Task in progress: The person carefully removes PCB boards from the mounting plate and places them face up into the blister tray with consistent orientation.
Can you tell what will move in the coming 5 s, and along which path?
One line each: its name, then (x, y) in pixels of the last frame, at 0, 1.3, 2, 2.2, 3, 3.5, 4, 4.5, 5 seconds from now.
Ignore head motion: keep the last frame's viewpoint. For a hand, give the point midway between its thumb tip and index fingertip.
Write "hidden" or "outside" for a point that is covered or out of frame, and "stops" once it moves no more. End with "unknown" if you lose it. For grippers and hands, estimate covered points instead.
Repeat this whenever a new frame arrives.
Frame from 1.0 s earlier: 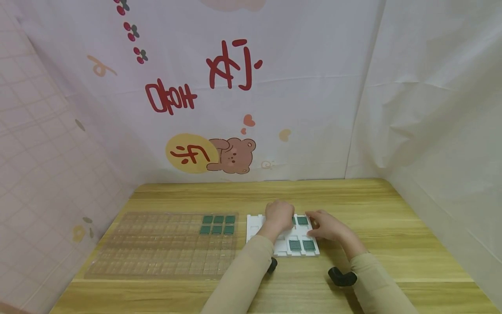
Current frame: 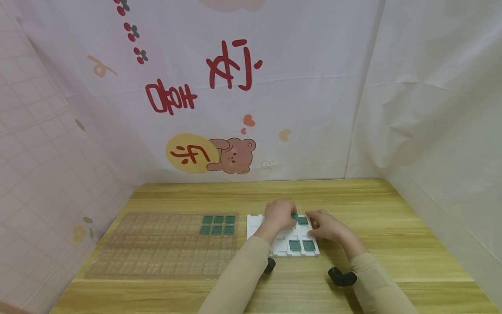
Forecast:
small green square PCB: (294, 217) (294, 215) (292, 217) (289, 217) (276, 217) (266, 217) (255, 216) (248, 217) (236, 218)
left hand: (296, 219) (299, 216) (296, 218) (293, 218) (279, 218) (270, 218) (258, 217) (251, 219) (240, 221)

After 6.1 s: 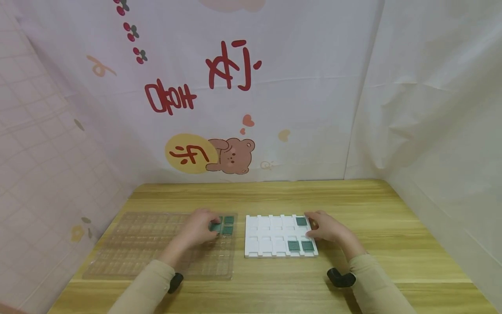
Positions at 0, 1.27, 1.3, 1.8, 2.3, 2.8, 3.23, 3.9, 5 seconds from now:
small green square PCB: (215, 228) (202, 239) stops
left hand: (217, 231) (203, 242) (203, 242) (202, 243) (203, 243) (201, 238) (206, 235) (220, 231) (261, 231)

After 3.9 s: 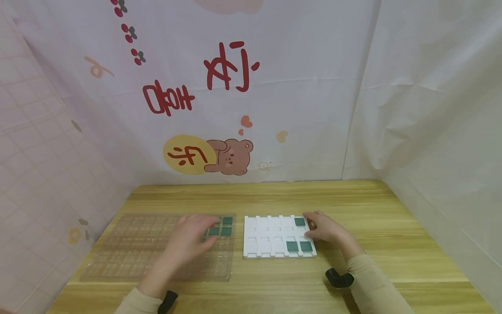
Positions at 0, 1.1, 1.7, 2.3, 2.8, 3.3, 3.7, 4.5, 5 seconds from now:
left hand: (218, 232) (260, 231) (283, 236) (294, 240) (293, 245) (293, 249) stops

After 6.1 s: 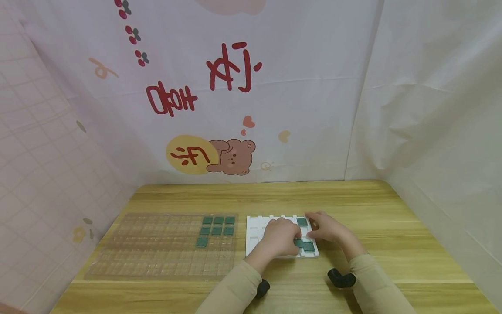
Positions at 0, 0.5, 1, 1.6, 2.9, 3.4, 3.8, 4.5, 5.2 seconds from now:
small green square PCB: (298, 243) (299, 241) (298, 237) (296, 233) (269, 228) (257, 229) (245, 231) (228, 229) (215, 234)
left hand: (298, 247) (300, 244) (301, 241) (298, 236) (270, 231) (258, 232) (246, 235) (231, 233) (217, 238)

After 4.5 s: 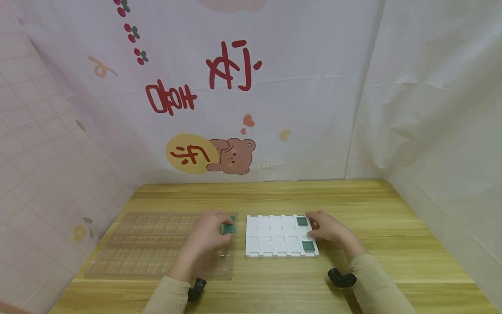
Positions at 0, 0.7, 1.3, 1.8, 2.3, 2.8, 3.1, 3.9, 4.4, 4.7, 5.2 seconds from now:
small green square PCB: (228, 229) (215, 233) (214, 238) stops
left hand: (231, 232) (217, 237) (214, 241) (214, 243) (214, 243) (215, 243) (216, 241) (216, 235) (231, 234) (243, 231) (266, 233)

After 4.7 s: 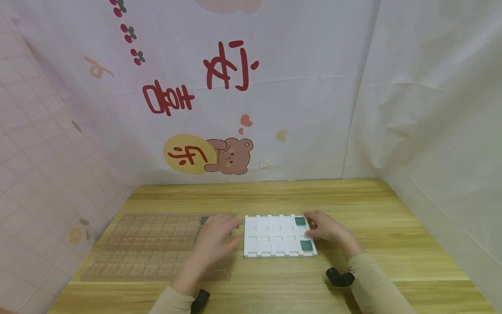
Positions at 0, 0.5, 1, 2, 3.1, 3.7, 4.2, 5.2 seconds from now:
left hand: (241, 231) (264, 232) (278, 236) (297, 229) (305, 218) (302, 222) stops

